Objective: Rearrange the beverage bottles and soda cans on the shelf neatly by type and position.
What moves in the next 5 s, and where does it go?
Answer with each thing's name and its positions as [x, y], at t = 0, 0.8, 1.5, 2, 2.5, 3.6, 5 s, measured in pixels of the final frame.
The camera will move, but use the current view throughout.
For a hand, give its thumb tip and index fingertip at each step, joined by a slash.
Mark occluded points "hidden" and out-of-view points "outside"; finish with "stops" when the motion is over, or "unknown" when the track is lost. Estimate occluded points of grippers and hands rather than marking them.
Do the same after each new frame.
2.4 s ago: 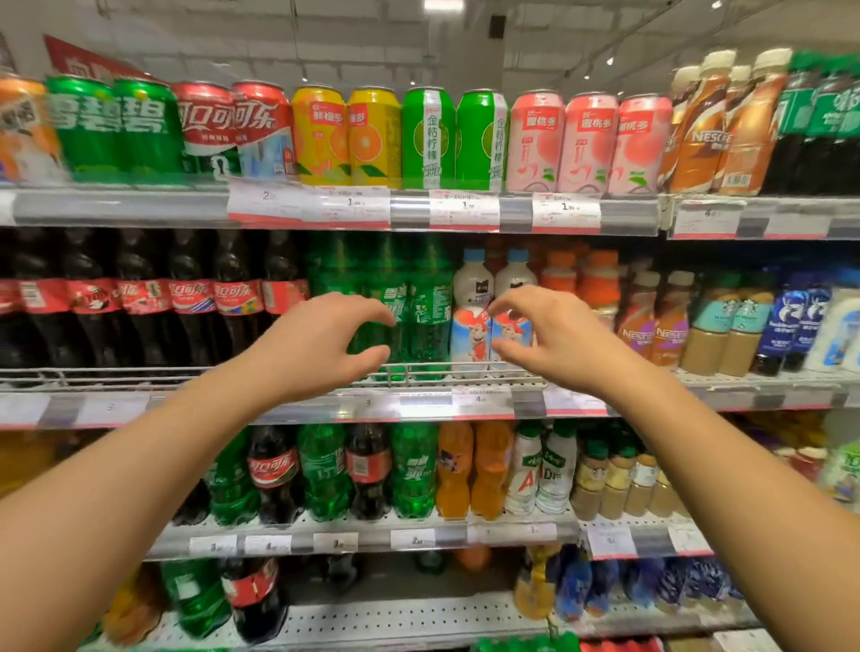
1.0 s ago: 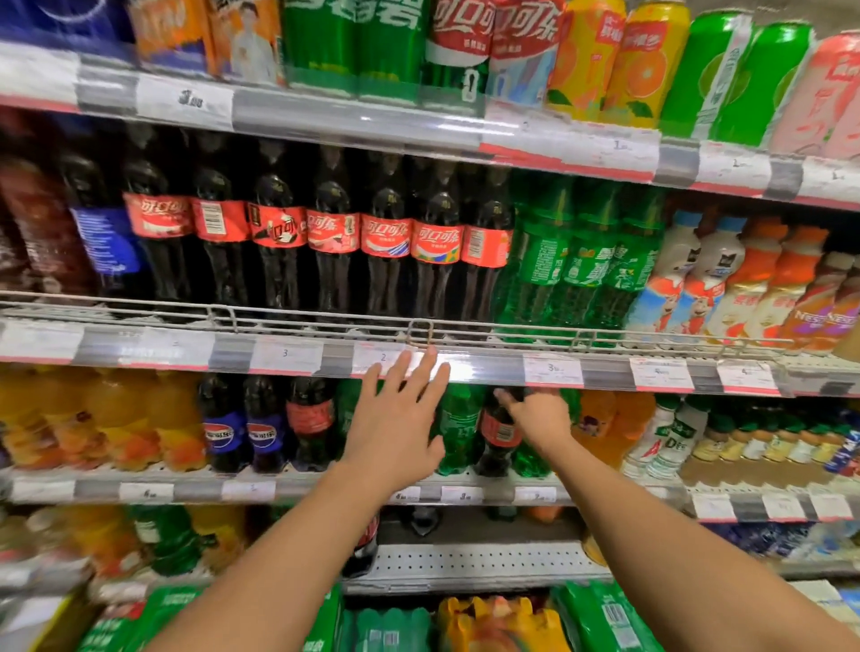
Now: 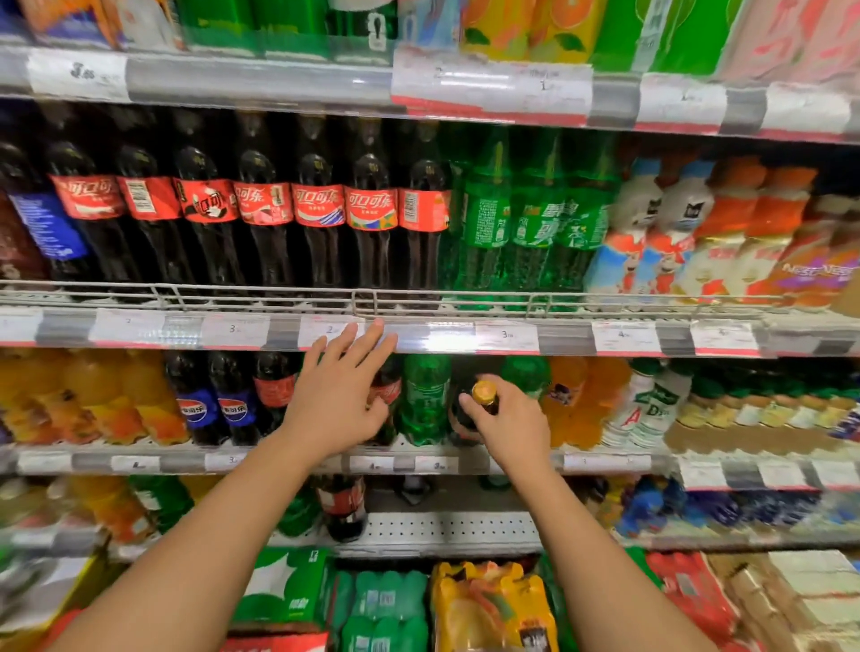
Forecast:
small Coca-Cola bottle with yellow cap: [470, 414] [489, 421] [473, 414] [468, 420] [462, 430] [308, 403] [324, 393]
small green Sprite bottle with yellow cap: [322, 389] [322, 389] [315, 381] [333, 405] [305, 419] [185, 521] [294, 514]
left hand: [382, 398]/[391, 335] [371, 393]/[353, 375] [362, 372]/[349, 386] [332, 371]/[314, 366] [291, 414]/[284, 392] [148, 487]/[157, 472] [285, 472]/[294, 468]
right hand: [464, 391]/[478, 376] [497, 396]/[508, 382] [483, 399]/[498, 385] [473, 415]/[490, 393] [474, 398]/[486, 394] [296, 358]/[333, 386] [271, 555]/[307, 465]

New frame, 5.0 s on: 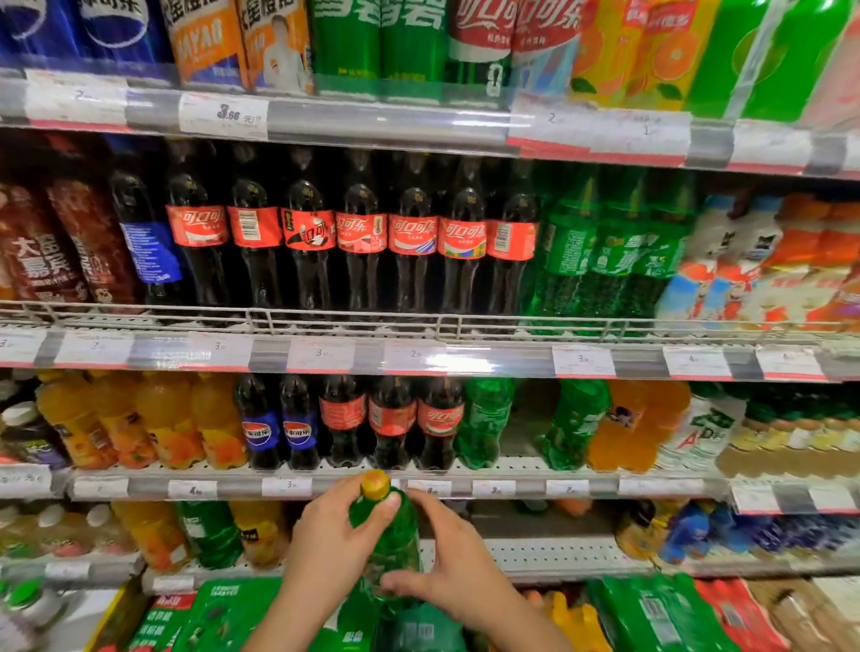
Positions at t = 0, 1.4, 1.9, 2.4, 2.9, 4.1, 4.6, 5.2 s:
small green Sprite bottle with yellow cap: [386, 538] [541, 418] [537, 427] [544, 422] [549, 425] [541, 422] stops
left hand: [394, 494]/[391, 490] [444, 420]/[439, 363] [444, 416]/[439, 363] [489, 435]/[488, 423] [526, 400]/[495, 406] [529, 415]/[506, 386] [559, 489]/[532, 446] [426, 621]/[402, 558]
right hand: [378, 580]/[398, 488] [518, 424]/[562, 415] [524, 402]/[560, 421] [572, 425]/[583, 405] [541, 407]/[573, 424] [557, 425]/[568, 417] [578, 497]/[567, 461] [456, 625]/[437, 576]

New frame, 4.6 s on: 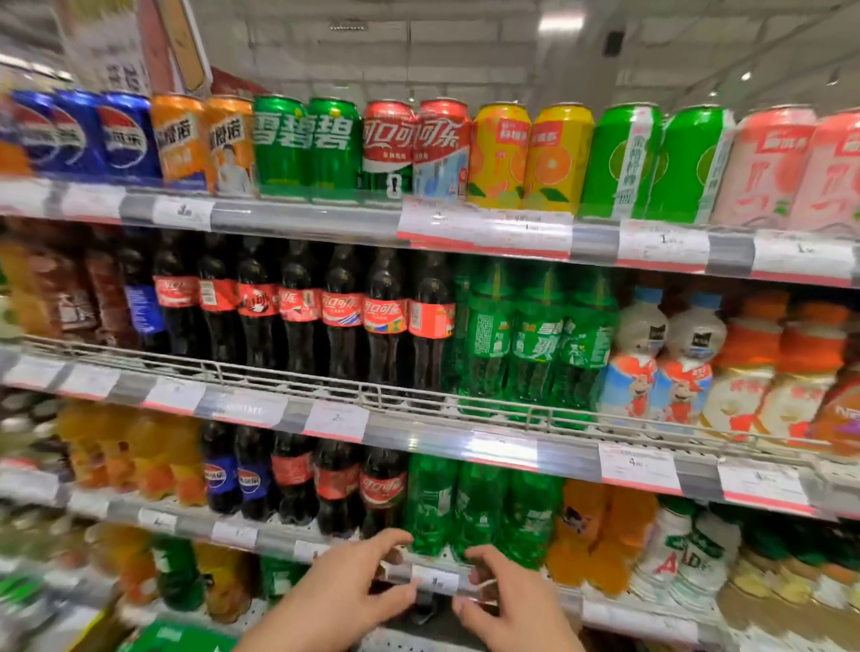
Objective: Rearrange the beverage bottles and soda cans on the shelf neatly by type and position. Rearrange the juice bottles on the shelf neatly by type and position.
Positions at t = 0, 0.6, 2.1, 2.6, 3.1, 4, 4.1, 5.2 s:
left hand: [421, 587]/[421, 533] outside/[231, 628] outside outside outside outside outside outside
right hand: [448, 602]/[456, 558] outside outside outside outside [22, 433]/[51, 425] [28, 433]/[52, 426] outside/[17, 407]

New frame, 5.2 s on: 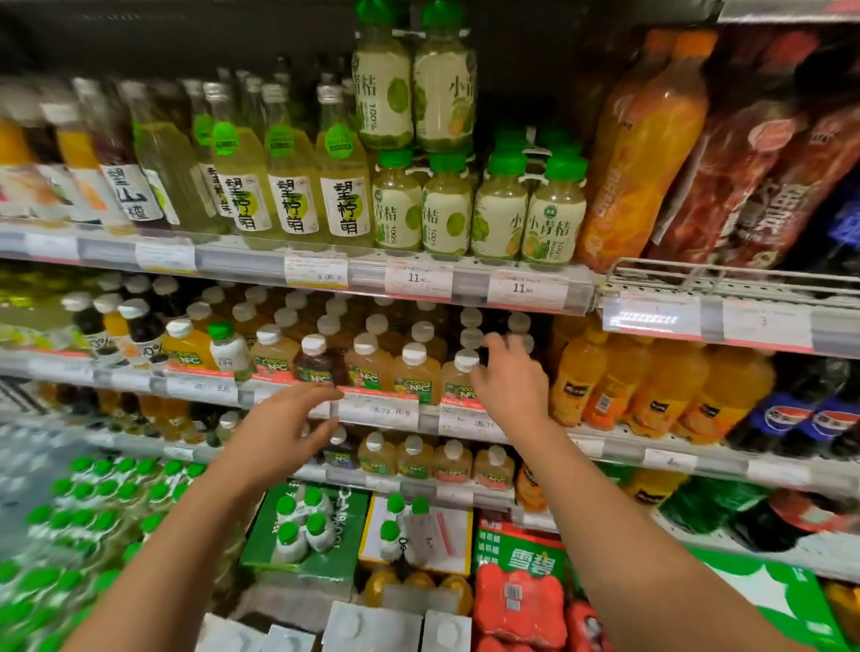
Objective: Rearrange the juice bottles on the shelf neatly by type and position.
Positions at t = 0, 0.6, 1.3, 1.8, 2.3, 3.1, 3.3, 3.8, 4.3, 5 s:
dark purple NFC juice bottle: [316, 364] [316, 364] [321, 369] [285, 367] [239, 394] [194, 433] [190, 441] [209, 442] [257, 437] [244, 445]
peach NFC juice bottle with pink label: [462, 380] [462, 380] [462, 380] [459, 381] [441, 369] [300, 358] [299, 361] [293, 361] [300, 362] [300, 362]
left hand: [335, 420]/[342, 391] [304, 391]/[300, 350] [315, 366]/[311, 340] [273, 357]/[263, 331] [223, 386]/[208, 362] [177, 423]/[162, 400] [170, 433]/[157, 408] [192, 434]/[180, 407] [243, 429]/[233, 398] [231, 440]/[219, 412]
right hand: [480, 366]/[491, 343] [419, 410]/[424, 395] [428, 424]/[436, 411] [451, 366]/[467, 353] [442, 353]/[451, 330] [299, 343]/[308, 325] [301, 346]/[308, 332] [304, 352]/[310, 334] [396, 361]/[428, 347] [346, 351]/[369, 336]

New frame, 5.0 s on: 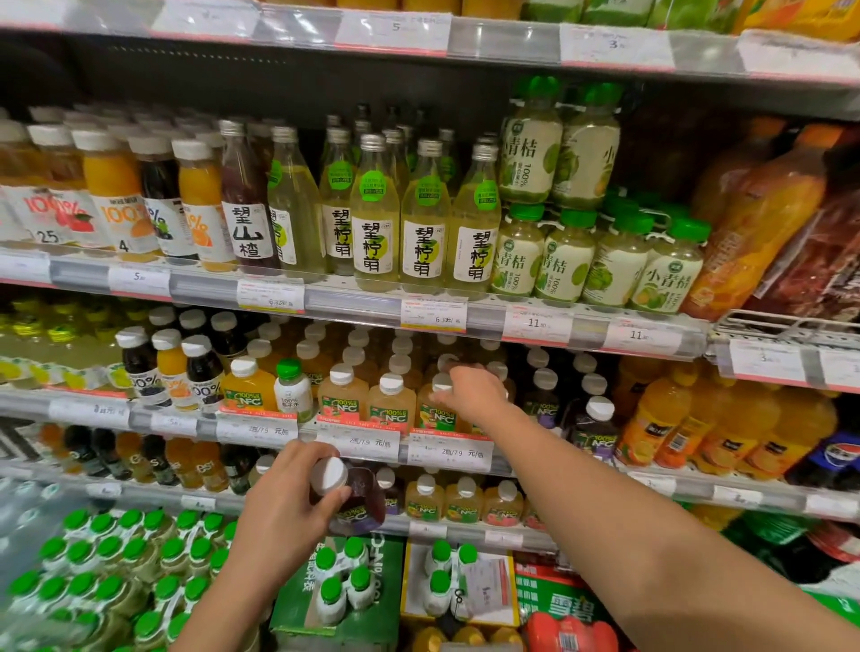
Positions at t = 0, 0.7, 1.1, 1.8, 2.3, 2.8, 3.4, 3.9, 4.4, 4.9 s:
dark purple NFC juice bottle: [352, 495] [363, 492] [380, 491] [490, 473] [554, 430] [544, 416] [539, 426] stops
left hand: [350, 490]/[338, 459] [361, 482]/[349, 451] [379, 481]/[367, 451] [505, 462]/[497, 430] [513, 392]/[518, 331] [490, 392]/[507, 323] [493, 394]/[508, 323] [501, 394]/[513, 326] [490, 414]/[501, 364] [286, 451]/[290, 411]
right hand: [432, 391]/[449, 375] [465, 393]/[472, 375] [485, 409]/[486, 386] [480, 498]/[479, 434] [552, 446]/[563, 408] [550, 429]/[557, 399] [549, 426]/[550, 400] [555, 422]/[535, 392] [528, 424]/[522, 399] [350, 392]/[348, 375]

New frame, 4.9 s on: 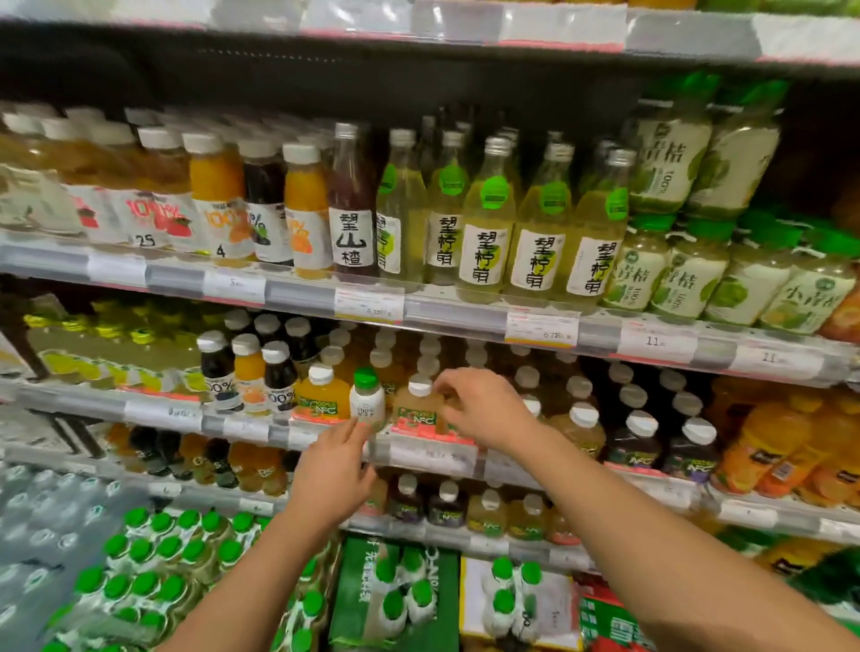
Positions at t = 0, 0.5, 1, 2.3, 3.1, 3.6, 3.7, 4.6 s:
white coconut water bottle with green cap: [367, 401] [363, 399] [376, 399] outside outside outside outside outside
left hand: [371, 464]/[372, 422] [350, 478]/[351, 431] [354, 454]/[361, 426] [818, 184]/outside outside outside outside outside
right hand: [441, 406]/[436, 387] [357, 393]/[356, 356] [376, 391]/[382, 363] outside outside outside outside outside

